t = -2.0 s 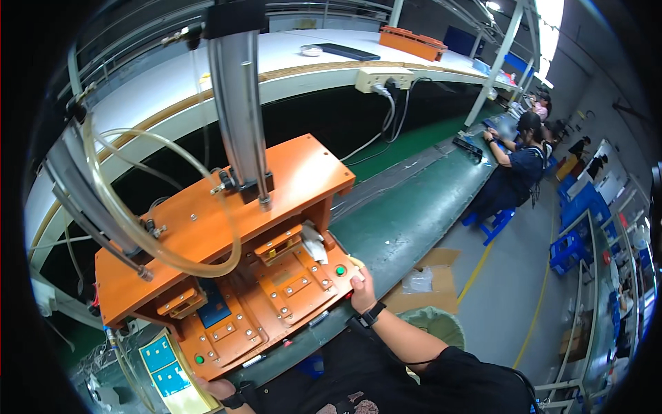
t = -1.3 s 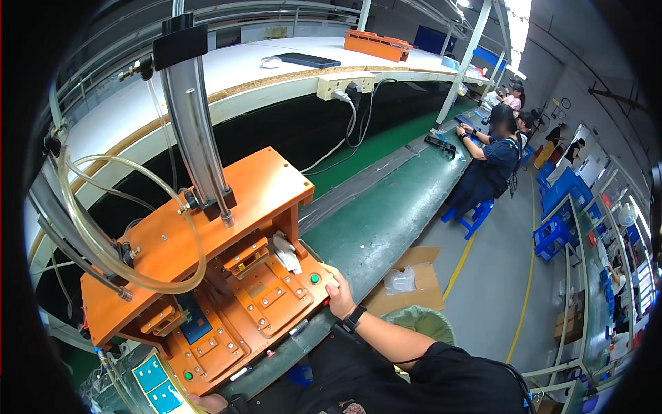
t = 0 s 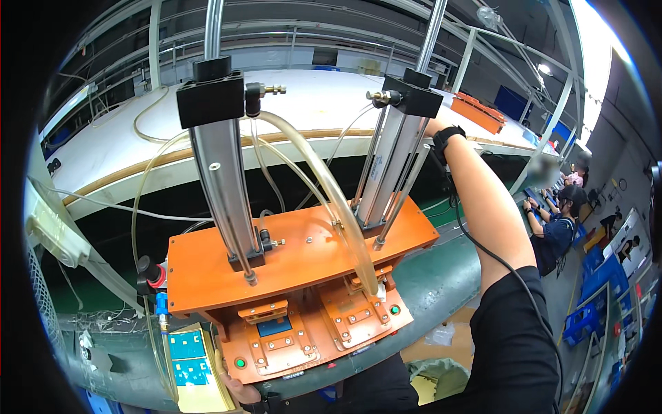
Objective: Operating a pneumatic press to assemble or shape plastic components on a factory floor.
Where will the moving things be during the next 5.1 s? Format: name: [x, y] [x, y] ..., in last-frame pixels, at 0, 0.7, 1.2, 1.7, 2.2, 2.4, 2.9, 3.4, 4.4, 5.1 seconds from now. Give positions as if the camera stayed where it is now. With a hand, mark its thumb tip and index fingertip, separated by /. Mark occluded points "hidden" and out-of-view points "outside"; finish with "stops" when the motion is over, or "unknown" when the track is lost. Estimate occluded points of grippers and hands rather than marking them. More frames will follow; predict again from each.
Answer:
small white earbud case with clear lid: hidden [444, 313] [410, 338] [408, 341] [403, 346] [398, 353] [378, 379] [359, 401] [379, 388] [359, 383]
left hand: [232, 378]/[221, 349] [225, 373]/[222, 349] [220, 374]/[221, 353] [218, 374]/[218, 353] [217, 376]/[218, 354] [216, 376]/[216, 354] [219, 381]/[213, 365] [357, 412]/[346, 391] [333, 402]/[329, 390] [364, 398]/[349, 373]
right hand: [407, 118]/[414, 107] [443, 311]/[444, 297] [423, 333]/[412, 320] [419, 339]/[410, 323] [414, 345]/[405, 327] [407, 355]/[399, 335] [388, 385]/[375, 360] [372, 409]/[351, 382] [391, 390]/[372, 362] [369, 387]/[359, 358]

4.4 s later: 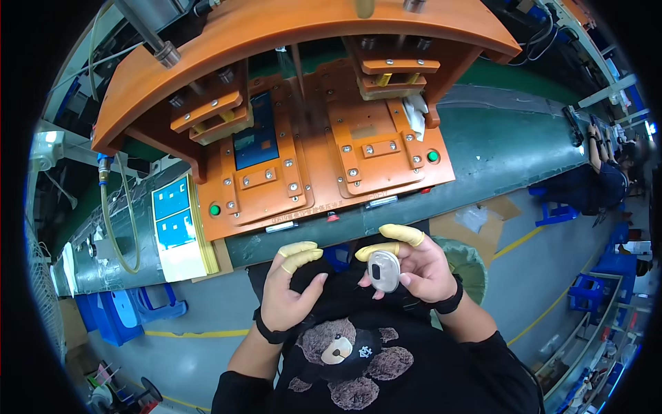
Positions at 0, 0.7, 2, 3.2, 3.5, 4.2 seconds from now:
small white earbud case with clear lid: [384, 271] [361, 255] [418, 225] outside outside outside
left hand: [322, 278]/[319, 259] [363, 279]/[349, 238] [332, 255]/[331, 234] [232, 247]/[232, 245] [219, 243]/[214, 231] [205, 224]/[197, 202]
right hand: [399, 278]/[381, 228] [372, 264]/[367, 218] [400, 247]/[428, 200] outside unknown

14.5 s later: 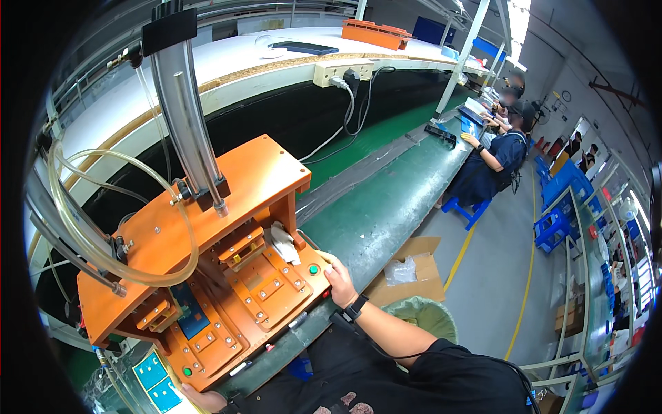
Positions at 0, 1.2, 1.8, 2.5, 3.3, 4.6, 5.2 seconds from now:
left hand: [180, 381]/[177, 371] [178, 382]/[176, 371] [191, 380]/[180, 365] [193, 378]/[178, 362] stops
right hand: [330, 267]/[319, 252] [327, 268]/[317, 252] [339, 263]/[328, 249] [343, 257]/[329, 245] [348, 254]/[334, 245] [354, 247]/[337, 240] [352, 249]/[336, 241]

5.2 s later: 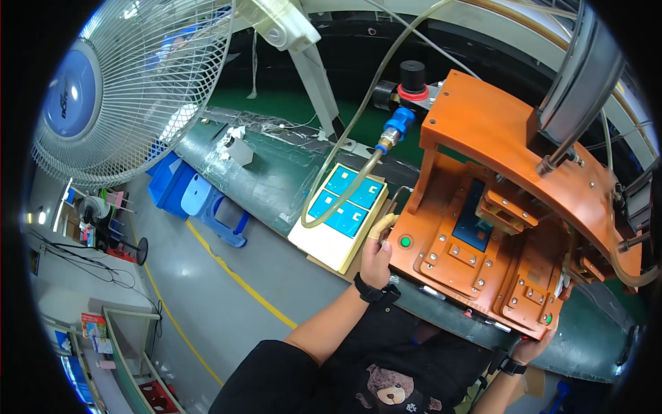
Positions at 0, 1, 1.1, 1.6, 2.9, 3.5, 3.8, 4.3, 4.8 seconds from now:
left hand: [389, 244]/[390, 216] [372, 237]/[382, 216] stops

